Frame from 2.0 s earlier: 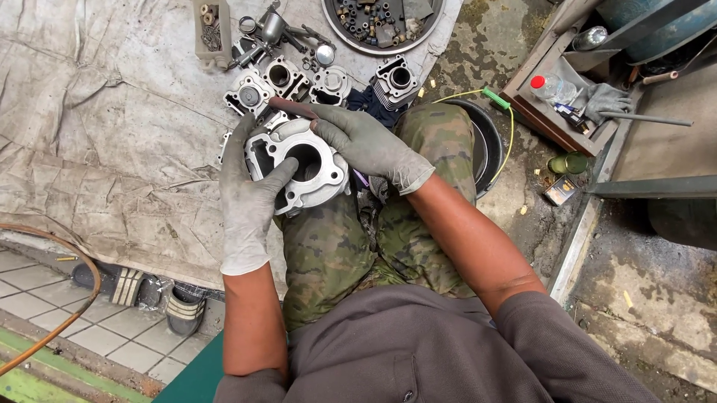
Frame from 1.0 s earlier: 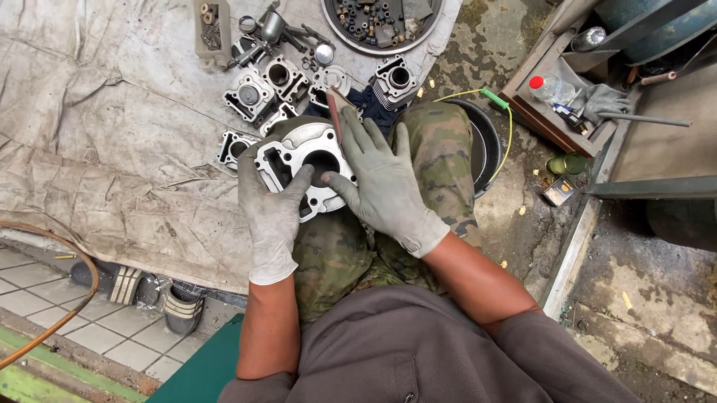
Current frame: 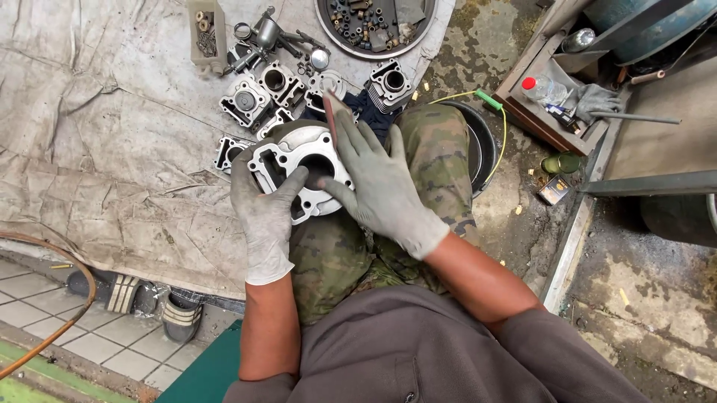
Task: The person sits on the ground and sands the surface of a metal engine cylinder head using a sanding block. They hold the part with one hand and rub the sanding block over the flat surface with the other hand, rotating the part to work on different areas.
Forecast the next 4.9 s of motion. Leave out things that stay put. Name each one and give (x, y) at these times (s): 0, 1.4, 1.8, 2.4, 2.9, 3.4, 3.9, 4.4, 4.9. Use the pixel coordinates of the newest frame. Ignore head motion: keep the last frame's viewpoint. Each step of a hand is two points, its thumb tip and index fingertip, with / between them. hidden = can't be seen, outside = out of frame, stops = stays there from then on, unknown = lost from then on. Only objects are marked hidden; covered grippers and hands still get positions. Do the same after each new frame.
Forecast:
red and beige sanding block: (338, 121) (319, 118) (334, 152) (330, 130) (332, 129) (328, 140) (323, 138) (325, 131) (324, 137)
right hand: (310, 181)/(332, 117) (293, 191)/(315, 116) (315, 225)/(332, 154) (310, 200)/(323, 130) (308, 198)/(327, 129) (311, 208)/(325, 138) (305, 203)/(318, 138) (306, 197)/(320, 131) (308, 206)/(320, 139)

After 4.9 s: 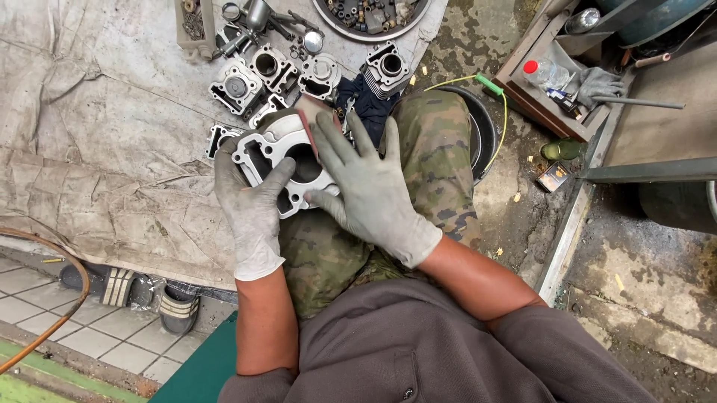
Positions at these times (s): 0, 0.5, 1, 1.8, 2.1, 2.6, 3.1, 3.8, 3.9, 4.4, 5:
red and beige sanding block: (317, 127) (310, 166) (322, 154) (313, 115) (320, 152) (317, 152) (321, 152) (317, 133) (309, 117) stops
left hand: (295, 160)/(245, 135) (295, 156)/(246, 134) (296, 160)/(245, 133) (295, 161)/(247, 135) (293, 159)/(248, 133) (298, 161)/(251, 133) (297, 161)/(250, 133) (304, 157)/(259, 130) stops
right hand: (301, 200)/(313, 128) (293, 243)/(302, 170) (304, 231)/(317, 156) (298, 191)/(307, 120) (305, 228)/(313, 155) (304, 228)/(312, 155) (307, 232)/(315, 158) (304, 210)/(312, 138) (292, 194)/(303, 122) (294, 187)/(306, 116) (295, 184)/(305, 113)

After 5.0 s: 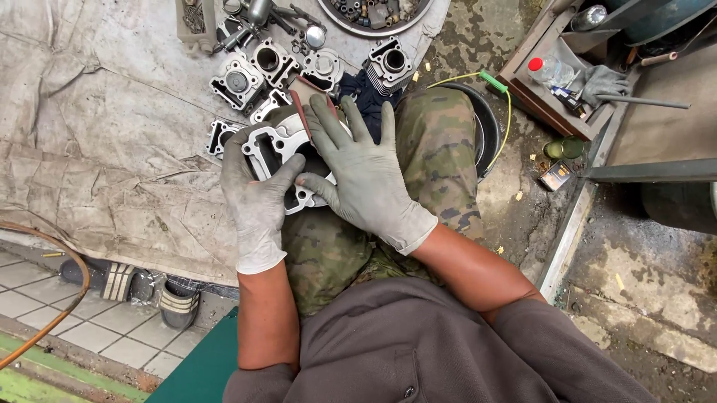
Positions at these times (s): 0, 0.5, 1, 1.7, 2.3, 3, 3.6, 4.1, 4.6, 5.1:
silver metal engine cylinder: (296, 162) (298, 163) (303, 164) (300, 164) (306, 164) (293, 160) (296, 163) (276, 161) (284, 167) (281, 172)
red and beige sanding block: (314, 109) (321, 121) (329, 132) (334, 137) (305, 149) (302, 182) (296, 179) (324, 157) (319, 157) (328, 176)
left hand: (308, 152)/(263, 125) (313, 158)/(266, 127) (288, 139)/(261, 120) (285, 140)/(265, 120) (281, 140)/(260, 122) (260, 138)/(250, 127) (268, 140)/(254, 126) (236, 144)/(230, 135) (305, 165)/(250, 125) (288, 165)/(232, 126)
right hand: (296, 181)/(306, 110) (301, 196)/(312, 120) (307, 211)/(322, 139) (315, 217)/(328, 145) (294, 238)/(302, 169) (318, 218)/(314, 199) (303, 217)/(301, 192) (310, 206)/(320, 163) (302, 206)/(304, 152) (333, 221)/(320, 169)

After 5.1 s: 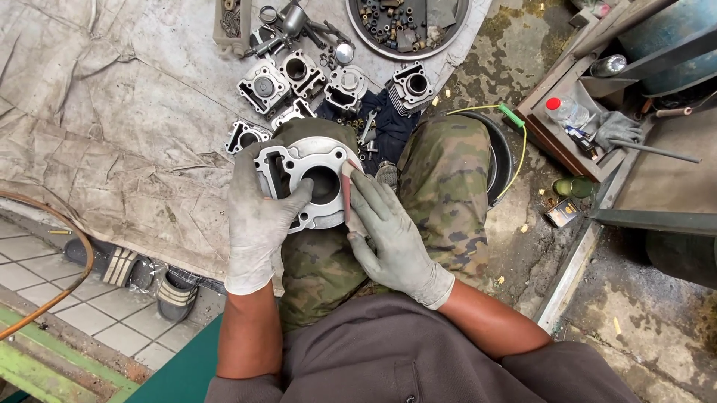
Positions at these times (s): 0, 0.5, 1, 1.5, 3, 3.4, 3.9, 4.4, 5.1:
silver metal engine cylinder: (307, 184) (303, 179) (304, 183) (297, 185) (280, 197) (282, 202) (285, 201) (290, 200) (286, 192)
red and beige sanding block: (352, 193) (353, 185) (354, 182) (339, 172) (314, 208) (310, 177) (312, 176) (321, 174) (314, 151)
left hand: (314, 178)/(267, 135) (307, 169)/(268, 136) (308, 174)/(270, 140) (296, 174)/(259, 137) (276, 193)/(249, 155) (278, 203)/(259, 159) (280, 201)/(265, 156) (286, 200)/(272, 154) (285, 188)/(255, 155)
right hand: (351, 235)/(345, 185) (337, 231)/(348, 174) (330, 235)/(347, 169) (331, 217)/(331, 164) (307, 266)/(303, 199) (319, 224)/(302, 171) (320, 224)/(301, 168) (325, 225)/(313, 167) (308, 214)/(313, 150)

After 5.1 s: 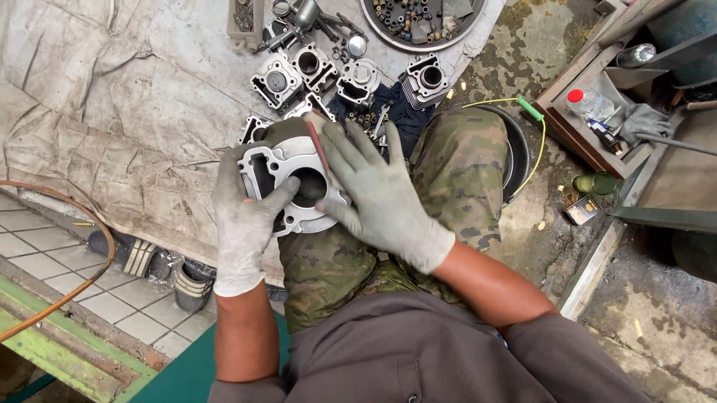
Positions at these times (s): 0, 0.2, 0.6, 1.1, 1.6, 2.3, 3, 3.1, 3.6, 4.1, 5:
red and beige sanding block: (322, 144) (349, 186) (311, 159) (333, 202) (314, 166) (300, 144) (311, 154) (307, 143) (318, 158) (314, 183) (316, 191)
left hand: (293, 181)/(263, 148) (301, 179)/(256, 145) (298, 198)/(236, 151) (277, 171)/(250, 145) (289, 179)/(248, 142) (282, 169)/(266, 135) (283, 169)/(261, 138) (279, 167)/(257, 139) (280, 169)/(262, 137) (278, 177)/(265, 138) (282, 174)/(277, 134)
right hand: (315, 208)/(320, 143) (330, 248)/(345, 177) (319, 217)/(307, 151) (317, 267)/(329, 200) (295, 240)/(314, 160) (289, 225)/(303, 144) (286, 223)/(309, 146) (286, 219)/(308, 141) (301, 230)/(316, 154) (304, 256)/(305, 174) (312, 257)/(309, 184)

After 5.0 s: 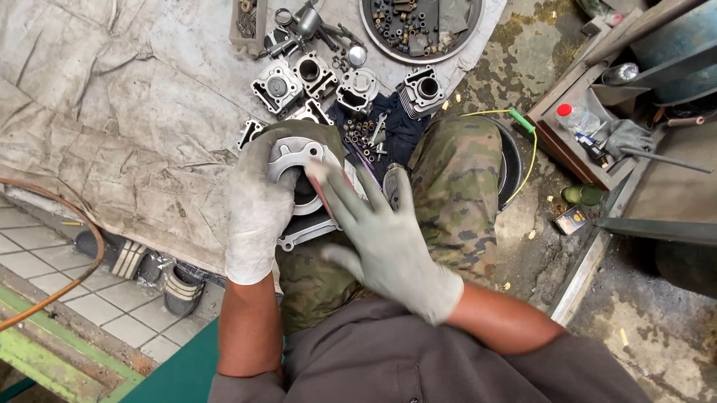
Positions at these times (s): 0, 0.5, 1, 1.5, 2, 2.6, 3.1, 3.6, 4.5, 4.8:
red and beige sanding block: (324, 188) (325, 197) (320, 199) (327, 197) (330, 171) (323, 172) (335, 185) (338, 189) (347, 176) (305, 131)
left hand: (290, 172)/(287, 133) (288, 172)/(284, 135) (289, 171)/(284, 136) (294, 173)/(287, 133) (293, 174)/(286, 134) (301, 178)/(273, 145) (298, 171)/(283, 135) stops
right hand: (317, 253)/(317, 181) (318, 266)/(319, 195) (316, 265)/(317, 191) (321, 264)/(323, 195) (320, 236)/(325, 168) (315, 253)/(316, 173) (321, 260)/(329, 182) (322, 262)/(335, 188) (322, 240)/(344, 176) (295, 203)/(301, 130)

